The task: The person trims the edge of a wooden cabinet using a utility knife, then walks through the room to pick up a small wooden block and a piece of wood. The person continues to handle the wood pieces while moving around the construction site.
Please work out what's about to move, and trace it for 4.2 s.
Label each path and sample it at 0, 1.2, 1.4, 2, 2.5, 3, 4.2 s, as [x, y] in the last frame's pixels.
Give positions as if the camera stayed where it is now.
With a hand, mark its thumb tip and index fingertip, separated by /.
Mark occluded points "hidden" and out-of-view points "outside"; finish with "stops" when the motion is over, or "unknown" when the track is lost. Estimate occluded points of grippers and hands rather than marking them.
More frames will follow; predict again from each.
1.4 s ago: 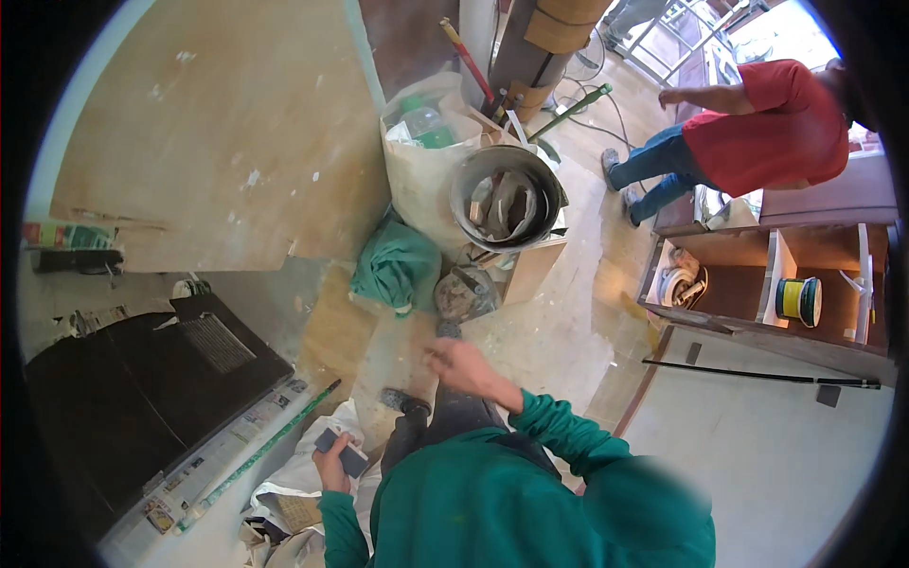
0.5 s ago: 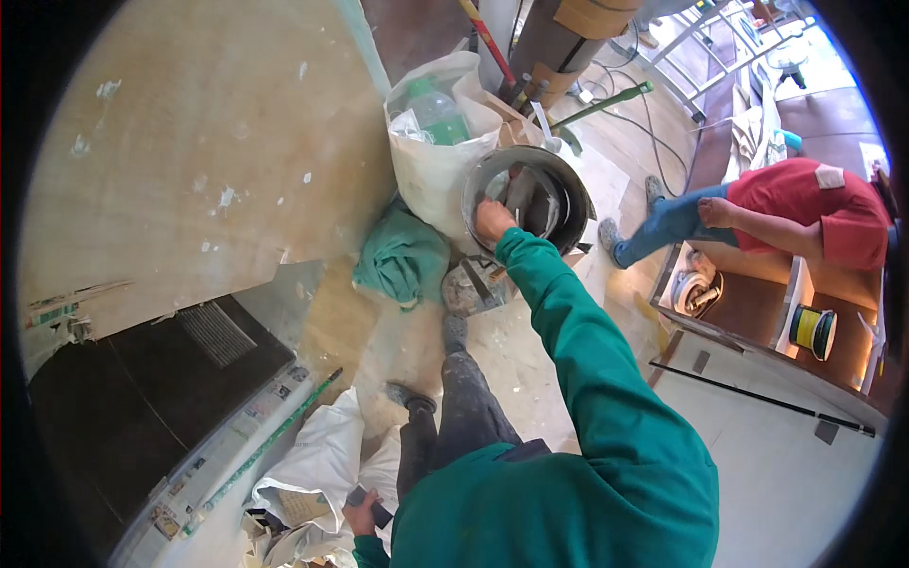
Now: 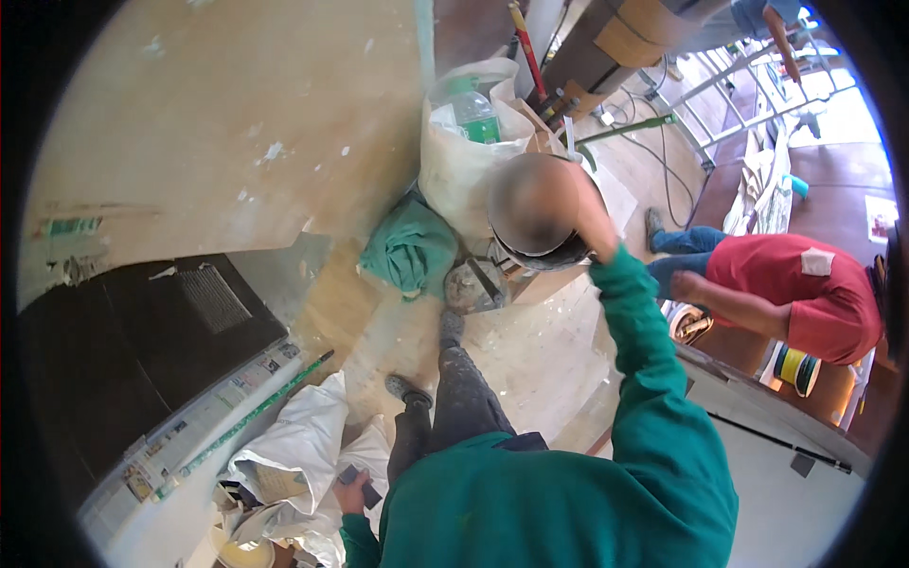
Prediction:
long plywood strip: hidden [507, 502] [542, 491] [660, 438] [647, 438] [677, 414] [602, 408]
small wooden block with dark sandpaper: [359, 486] [357, 450] [407, 452] [638, 444] [628, 429] [669, 392] [573, 371]
left hand: [364, 470]/[360, 473] [360, 445]/[360, 427] [414, 448]/[412, 426] [638, 460]/[657, 417] [630, 443]/[651, 401] [669, 419]/[687, 366] [592, 376]/[579, 349]
right hand: [543, 197]/[548, 179] [573, 514]/[587, 490] [600, 494]/[613, 470] [657, 446]/[653, 426] [655, 442]/[662, 414] [688, 417]/[691, 381] [704, 256]/[687, 255]

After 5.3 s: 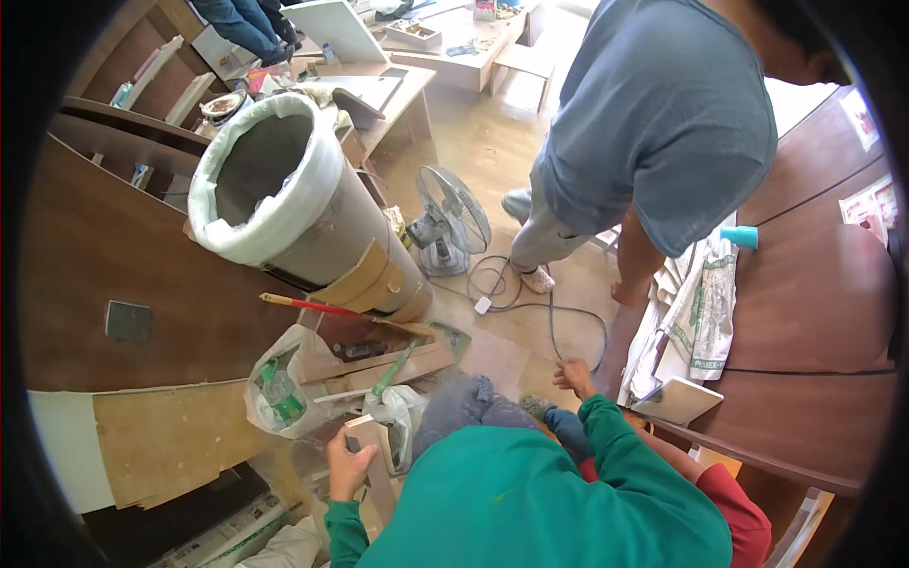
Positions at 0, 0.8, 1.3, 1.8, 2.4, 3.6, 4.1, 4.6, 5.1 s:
long plywood strip: [376, 471] [396, 357] [479, 230] [514, 105] [475, 30] outside [552, 13] outside outside
small wooden block with dark sandpaper: [354, 439] [388, 329] [474, 205] [501, 90] [469, 29] outside outside outside outside
left hand: [373, 447]/[365, 429] [404, 334]/[399, 318] [490, 209]/[480, 195] [517, 90]/[508, 79] [479, 28]/[472, 25] outside outside outside outside
right hand: [557, 361]/[556, 371] [576, 352]/[575, 357] [609, 321]/[606, 328] [599, 297]/[595, 303] [574, 159]/[571, 167] [541, 7]/[539, 16] [555, 3]/[554, 14] outside outside

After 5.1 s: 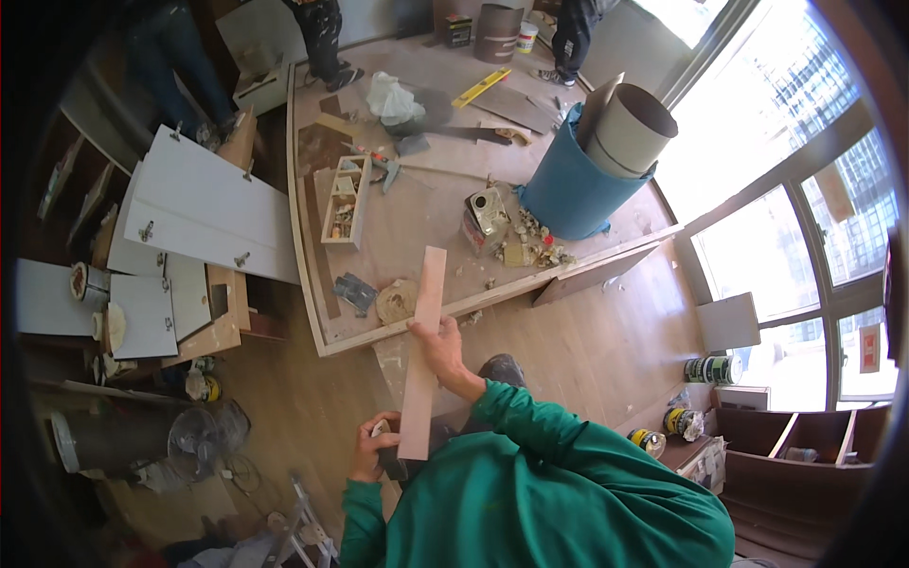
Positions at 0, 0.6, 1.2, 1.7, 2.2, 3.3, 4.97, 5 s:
long plywood strip: [423, 352] [430, 357] [465, 406] [501, 411] [501, 389] [418, 404] stops
small wooden block with dark sandpaper: [382, 432] [454, 429] hidden hidden hidden hidden hidden hidden
hand saw with wooden handle: [480, 135] [480, 135] [480, 135] [481, 138] [483, 122] [407, 249] [410, 459] [410, 459]
left hand: [398, 435]/[401, 417] [470, 423]/[460, 421] [505, 450]/[499, 453] [546, 456]/[544, 456] [529, 422]/[525, 424] [451, 437]/[446, 434] [446, 431]/[453, 434] [447, 430]/[453, 433]
right hand: [412, 324]/[432, 320] [488, 171]/[484, 178] [512, 153]/[517, 149] [521, 145]/[527, 139] [517, 113]/[531, 114] [474, 189]/[475, 180] [445, 426]/[440, 415] [446, 425]/[441, 415]

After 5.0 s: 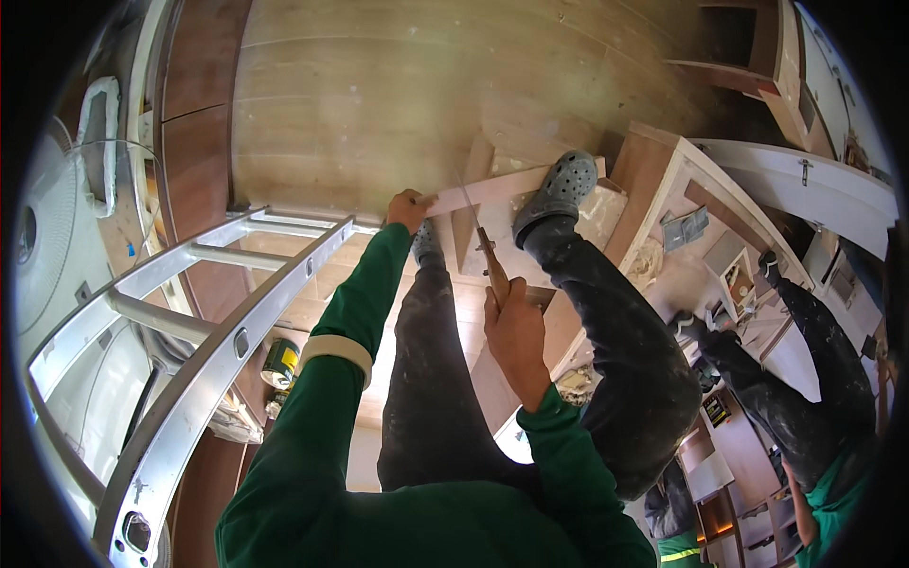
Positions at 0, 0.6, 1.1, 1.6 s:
hand saw with wooden handle: [481, 237] [497, 295] [470, 213] [483, 257]
right hand: [496, 313]/[516, 310] [504, 357]/[515, 345] [471, 257]/[489, 241] [498, 341]/[513, 319]

